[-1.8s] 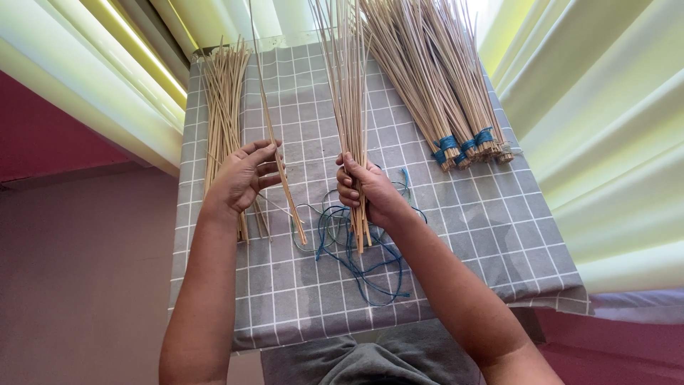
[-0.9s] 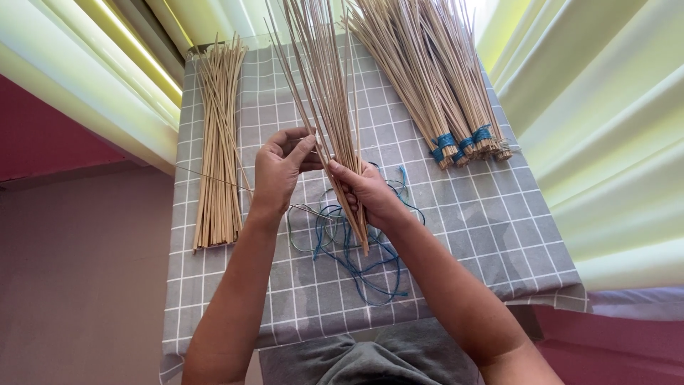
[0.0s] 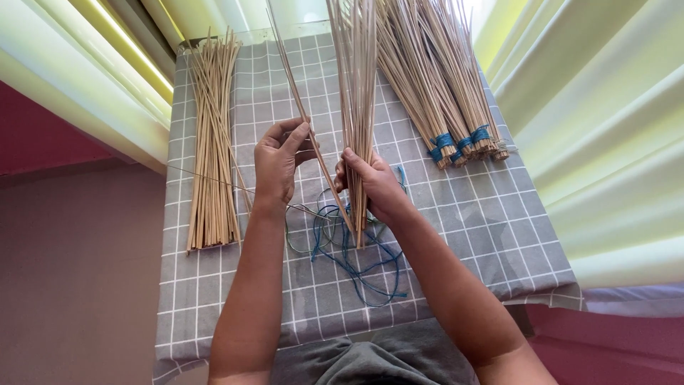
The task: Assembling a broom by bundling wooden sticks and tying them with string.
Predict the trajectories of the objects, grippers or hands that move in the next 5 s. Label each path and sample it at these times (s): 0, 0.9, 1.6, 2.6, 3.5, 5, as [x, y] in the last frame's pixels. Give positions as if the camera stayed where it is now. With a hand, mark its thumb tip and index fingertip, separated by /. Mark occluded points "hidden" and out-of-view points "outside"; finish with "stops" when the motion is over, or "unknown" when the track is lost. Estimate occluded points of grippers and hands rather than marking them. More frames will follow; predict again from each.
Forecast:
bundle of wooden sticks: [358, 112] [342, 116] [355, 119] [356, 115] [354, 114] [349, 117]
thin dark stick: [227, 185] [227, 185] [277, 190] hidden hidden hidden
single wooden stick: hidden hidden hidden [230, 157] [246, 153] hidden
left hand: [305, 126]/[303, 122] [322, 129]/[319, 126] [267, 191]/[267, 191] [245, 169]/[227, 180] [252, 167]/[252, 178] [246, 162]/[240, 171]
right hand: [348, 149]/[346, 156] [335, 152]/[344, 171] [346, 148]/[340, 154] [349, 147]/[337, 153] [348, 149]/[338, 154] [340, 153]/[337, 159]

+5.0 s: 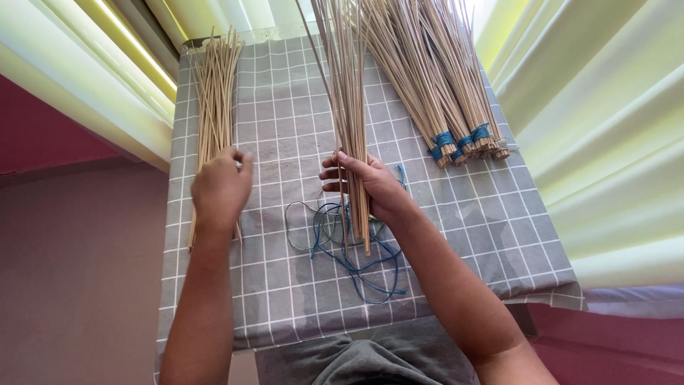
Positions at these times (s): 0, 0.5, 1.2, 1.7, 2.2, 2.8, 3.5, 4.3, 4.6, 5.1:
single wooden stick: hidden hidden hidden hidden hidden hidden hidden [242, 150] [239, 148] [311, 116]
left hand: [247, 160]/[241, 169] [223, 164]/[218, 172] [326, 153]/[324, 156] [263, 155]/[255, 159] [265, 147]/[259, 149] [311, 146]/[308, 151] [230, 163]/[218, 168] [237, 163]/[233, 158] [240, 157]/[241, 157] [322, 139]/[317, 143]

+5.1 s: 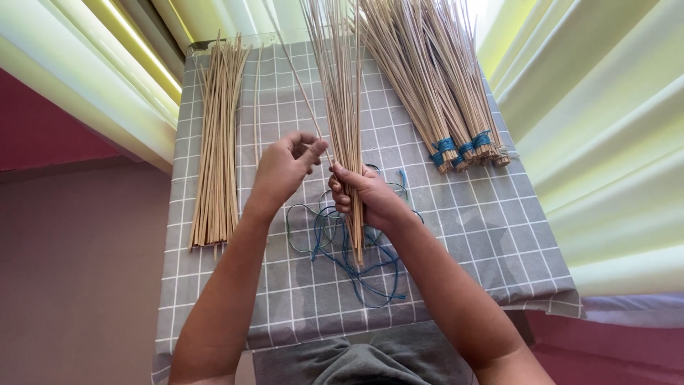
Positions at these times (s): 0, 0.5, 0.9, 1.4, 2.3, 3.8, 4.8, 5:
bundle of wooden sticks: [344, 123] [354, 123] [353, 124] [316, 113] [278, 73] [315, 77] [320, 77] [314, 79]
single wooden stick: [256, 139] [259, 147] [329, 135] hidden hidden hidden hidden hidden
left hand: [325, 143]/[320, 146] [255, 163]/[251, 171] [327, 148]/[332, 150] [317, 97]/[328, 96] [311, 56]/[306, 79] [352, 86]/[342, 105] [352, 90]/[345, 118] [351, 89]/[340, 117]
right hand: [339, 164]/[337, 169] [348, 153]/[337, 158] [343, 157]/[337, 161] [330, 181]/[332, 187] [332, 170]/[329, 149] [322, 177]/[334, 149] [325, 175]/[336, 154] [329, 171]/[333, 158]

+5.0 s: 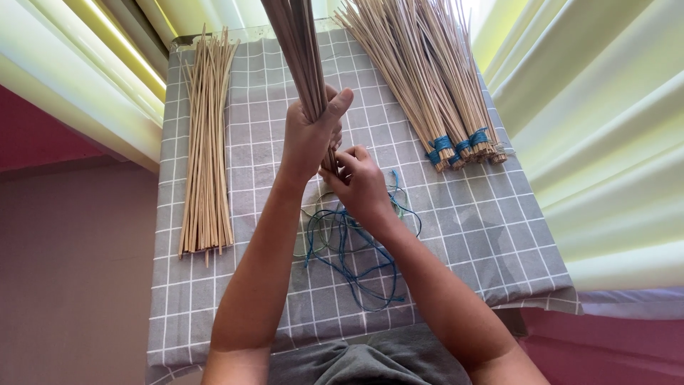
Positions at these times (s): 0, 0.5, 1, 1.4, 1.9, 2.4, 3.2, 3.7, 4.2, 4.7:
bundle of wooden sticks: [308, 80] [308, 83] [317, 82] [315, 86] [295, 86] [301, 86] [334, 87] [308, 88] stops
left hand: [346, 91]/[335, 119] [343, 96]/[332, 124] [354, 105]/[338, 124] [353, 109]/[343, 100] [342, 101]/[325, 123] [346, 103]/[324, 124] [362, 103]/[342, 138] [338, 97]/[334, 128] [340, 107]/[331, 132] [340, 113]/[333, 139]

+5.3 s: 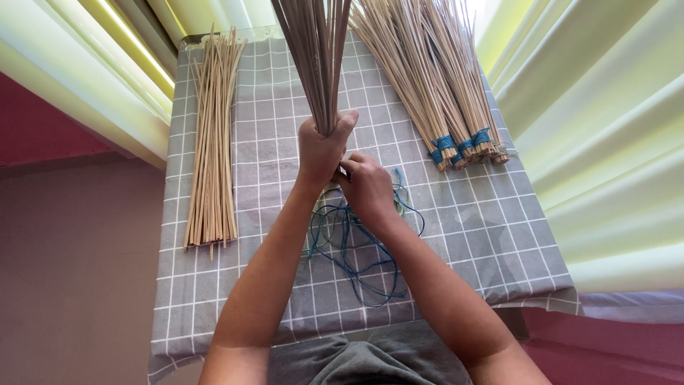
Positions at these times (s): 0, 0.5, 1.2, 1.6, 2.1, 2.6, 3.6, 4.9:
bundle of wooden sticks: [322, 86] [298, 83] [169, 108] [166, 131] [230, 116] [214, 150] [214, 261] [164, 316]
left hand: [351, 112]/[344, 137] [333, 98]/[332, 127] [277, 128]/[279, 167] [279, 150]/[281, 191] [290, 147]/[313, 173] [354, 228]/[379, 224] [339, 235]/[333, 238] [300, 280]/[298, 279]
right hand: [331, 174]/[338, 172] [329, 175]/[336, 163] [326, 201]/[332, 183] [337, 215]/[346, 205] [343, 235]/[356, 251] [354, 275]/[379, 283] [389, 219]/[370, 183] [383, 181]/[381, 176]

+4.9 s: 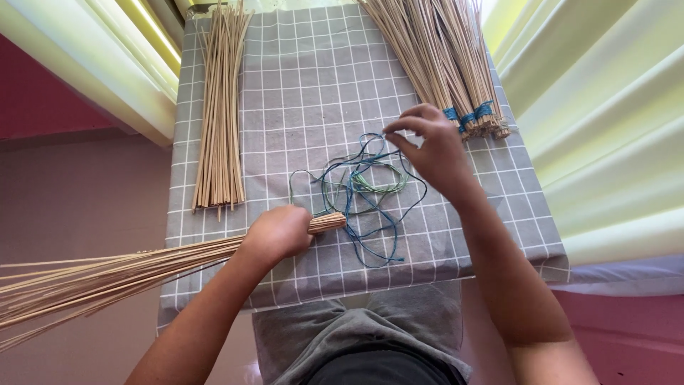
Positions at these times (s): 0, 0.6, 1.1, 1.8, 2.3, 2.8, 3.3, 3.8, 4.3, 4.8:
bundle of wooden sticks: [176, 262] [176, 260] [179, 261] [179, 259] [196, 233] [205, 222] [209, 223] [206, 222] [231, 237] [217, 211]
blue string: [408, 171] [464, 178] [467, 188] [435, 146] [422, 162] [395, 190] [387, 196] [405, 192] [391, 199] [369, 178]
left hand: [304, 237]/[302, 237] [300, 239]/[293, 235] [305, 236]/[301, 236] [303, 236]/[301, 235] [347, 191]/[323, 194] [378, 217]/[344, 198] [371, 206]/[360, 194] [359, 212]/[347, 203] [373, 233]/[365, 223] [358, 180]/[350, 172]
right hand: [387, 139]/[385, 133] [474, 107]/[465, 107] [440, 147]/[439, 136] [446, 144]/[442, 141] [435, 164]/[435, 156] [395, 184]/[394, 180] [396, 192]/[395, 189] [422, 191]/[422, 188] [391, 170]/[389, 168] [379, 193]/[373, 189]

